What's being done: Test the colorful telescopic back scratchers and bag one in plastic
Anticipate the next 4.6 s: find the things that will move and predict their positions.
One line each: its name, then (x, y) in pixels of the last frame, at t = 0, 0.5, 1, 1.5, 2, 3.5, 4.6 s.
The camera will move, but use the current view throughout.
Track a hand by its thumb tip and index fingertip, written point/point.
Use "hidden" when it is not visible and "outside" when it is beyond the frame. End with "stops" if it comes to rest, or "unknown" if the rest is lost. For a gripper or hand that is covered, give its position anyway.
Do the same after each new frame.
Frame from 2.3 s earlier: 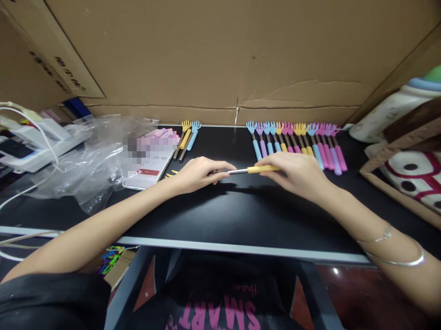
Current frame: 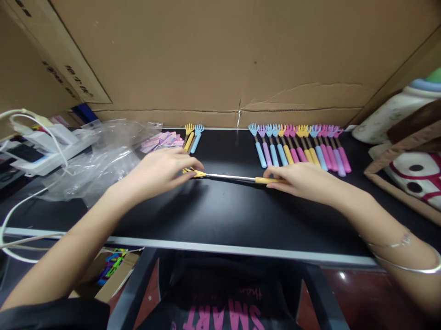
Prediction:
yellow telescopic back scratcher: (238, 179) (239, 177) (237, 166) (237, 172) (235, 167) (239, 171) (237, 176)
left hand: (197, 171)/(199, 170) (228, 176)/(226, 175) (230, 167)/(228, 164) (231, 173)/(232, 179) (232, 170)/(237, 163) (236, 173)/(234, 176) (233, 176)/(228, 183)
right hand: (268, 183)/(269, 181) (268, 181)/(268, 180) (268, 172)/(268, 171) (263, 173)/(263, 170) (263, 174)/(257, 177) (266, 172)/(265, 166) (259, 176)/(261, 178)

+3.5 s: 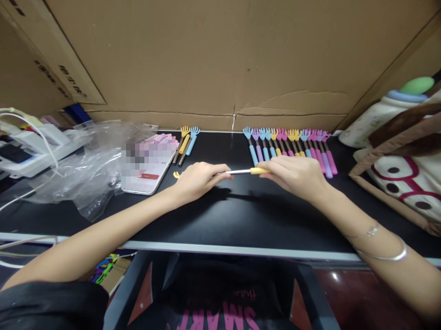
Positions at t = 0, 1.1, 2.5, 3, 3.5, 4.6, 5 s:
left hand: (231, 174)/(229, 177) (228, 177)/(223, 184) (224, 171)/(228, 168) (225, 170)/(233, 166) (225, 175)/(232, 171) (219, 175)/(223, 174) (216, 169)/(209, 170)
right hand: (259, 173)/(259, 167) (253, 177)/(255, 180) (254, 173)/(258, 172) (252, 177)/(253, 183) (252, 178)/(255, 189) (264, 170)/(266, 167) (269, 170)/(278, 170)

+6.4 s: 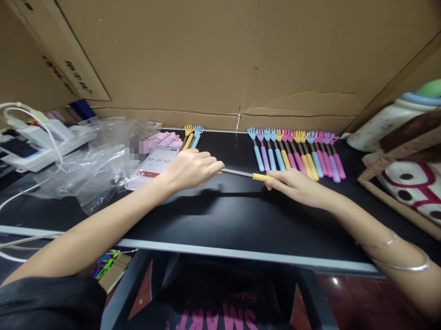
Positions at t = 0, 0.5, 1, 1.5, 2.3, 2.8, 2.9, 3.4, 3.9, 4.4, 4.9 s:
yellow telescopic back scratcher: (238, 172) (241, 177) (245, 176) (245, 174) (243, 183) (246, 179) (246, 179) (249, 179) (246, 171) stops
left hand: (223, 169)/(215, 168) (227, 176)/(222, 172) (229, 178)/(228, 181) (226, 175)/(226, 172) (229, 180)/(229, 174) (231, 178)/(230, 174) (231, 178)/(231, 175) (233, 180)/(233, 180) (221, 173)/(220, 172) (223, 174)/(222, 177) (223, 170)/(221, 171)
right hand: (265, 180)/(269, 190) (264, 182)/(268, 190) (263, 179)/(273, 180) (262, 179)/(270, 180) (257, 189)/(262, 201) (261, 182)/(266, 188) (261, 182)/(268, 186) (264, 182)/(274, 181) (271, 178)/(277, 174) (269, 178)/(270, 179) (266, 178)/(267, 186)

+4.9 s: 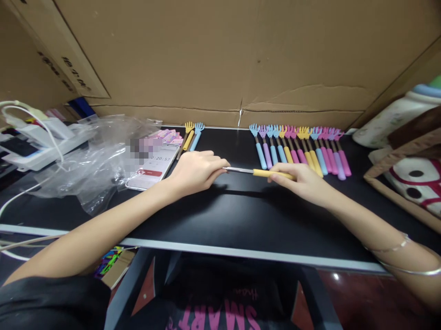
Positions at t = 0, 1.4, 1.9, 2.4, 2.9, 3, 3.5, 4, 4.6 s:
right hand: (268, 176)/(270, 184) (267, 178)/(269, 179) (276, 174)/(274, 175) (275, 174)/(273, 173) (273, 173)/(275, 175) (273, 174)/(276, 175) (273, 175)/(273, 180) (275, 175)/(275, 176) (273, 173)/(272, 179)

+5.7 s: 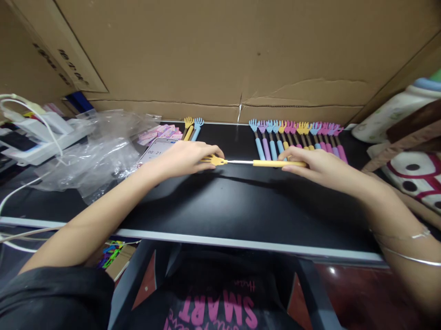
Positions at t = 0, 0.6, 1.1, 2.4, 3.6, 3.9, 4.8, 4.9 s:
yellow telescopic back scratcher: (254, 163) (250, 176) stops
left hand: (216, 165)/(220, 160) (215, 170)/(217, 171) (212, 161)/(212, 165) stops
right hand: (281, 169)/(281, 166) (277, 179)/(279, 178) (277, 183)/(279, 179) (279, 183)/(280, 181) (282, 182)/(280, 181) (279, 177)/(279, 177) stops

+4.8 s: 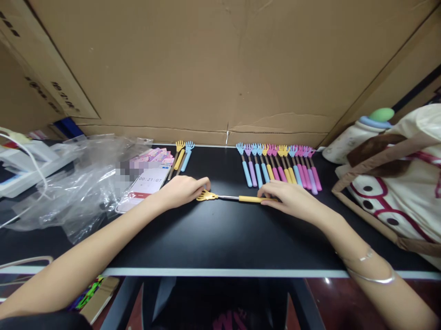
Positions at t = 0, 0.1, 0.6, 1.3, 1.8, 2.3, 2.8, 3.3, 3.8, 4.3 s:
yellow telescopic back scratcher: (238, 198) (237, 198) (237, 197) (237, 196) (238, 198) (235, 198) (235, 189) (234, 189) (229, 172) (232, 166)
left hand: (204, 186)/(205, 189) (203, 186)/(204, 189) (201, 188)/(202, 189) (201, 187)/(202, 188) (204, 200)/(204, 187) (201, 189)/(203, 180) (208, 186)/(210, 183) (211, 193)/(215, 186) stops
right hand: (262, 200)/(262, 200) (262, 200)/(262, 200) (261, 199)/(260, 198) (261, 198)/(259, 196) (264, 204)/(261, 200) (261, 209)/(257, 204) (251, 205)/(245, 202) (246, 223)/(234, 203) (231, 197)/(228, 182) (231, 187)/(230, 175)

